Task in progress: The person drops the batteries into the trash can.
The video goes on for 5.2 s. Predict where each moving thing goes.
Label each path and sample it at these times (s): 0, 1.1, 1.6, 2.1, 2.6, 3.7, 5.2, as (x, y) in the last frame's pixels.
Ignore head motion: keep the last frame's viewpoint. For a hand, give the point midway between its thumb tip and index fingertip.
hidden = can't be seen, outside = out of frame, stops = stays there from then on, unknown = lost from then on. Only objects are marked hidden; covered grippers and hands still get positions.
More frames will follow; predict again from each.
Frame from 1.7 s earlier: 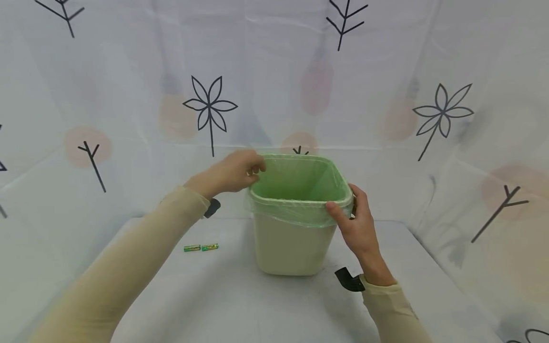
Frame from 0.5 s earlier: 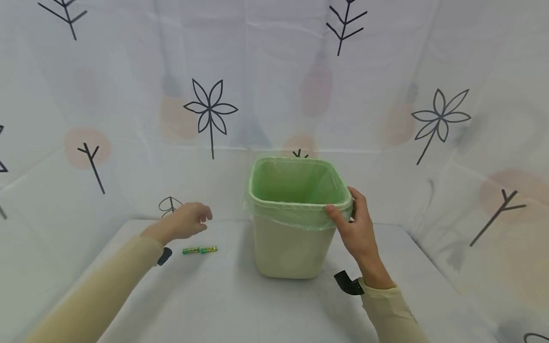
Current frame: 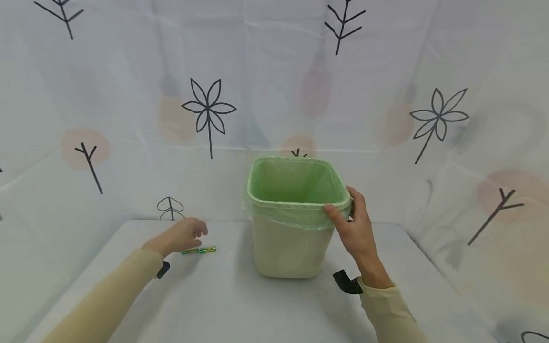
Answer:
green and gold battery: (190, 252) (193, 252) (192, 254) (191, 250) (198, 233) (230, 173) (285, 186)
left hand: (210, 241) (201, 255) (200, 256) (199, 253) (205, 237) (237, 176) (293, 187)

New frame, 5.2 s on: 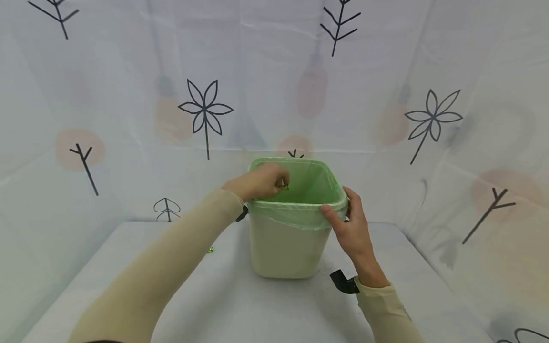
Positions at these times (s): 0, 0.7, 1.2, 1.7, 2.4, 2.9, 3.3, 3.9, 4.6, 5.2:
green and gold battery: (209, 251) (209, 251) (209, 251) (209, 251) (209, 251) (209, 251) (209, 251) (208, 249) (208, 250) (206, 233)
left hand: (290, 187) (292, 188) (287, 181) (254, 175) (227, 210) (218, 240) (218, 247) (215, 252) (215, 253) (214, 236)

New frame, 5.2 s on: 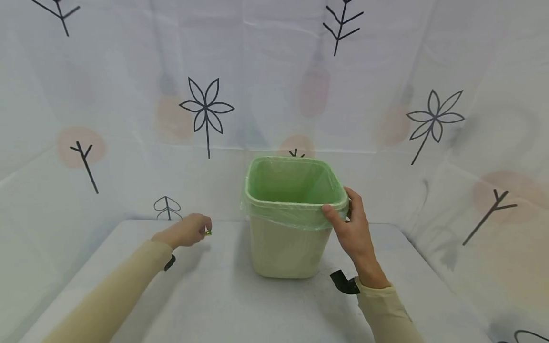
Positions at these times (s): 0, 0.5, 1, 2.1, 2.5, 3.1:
green and gold battery: (207, 232) (212, 207) (228, 176) (281, 179) (284, 186) (285, 187)
left hand: (214, 235) (220, 209) (236, 179) (288, 180) (292, 185) (292, 185)

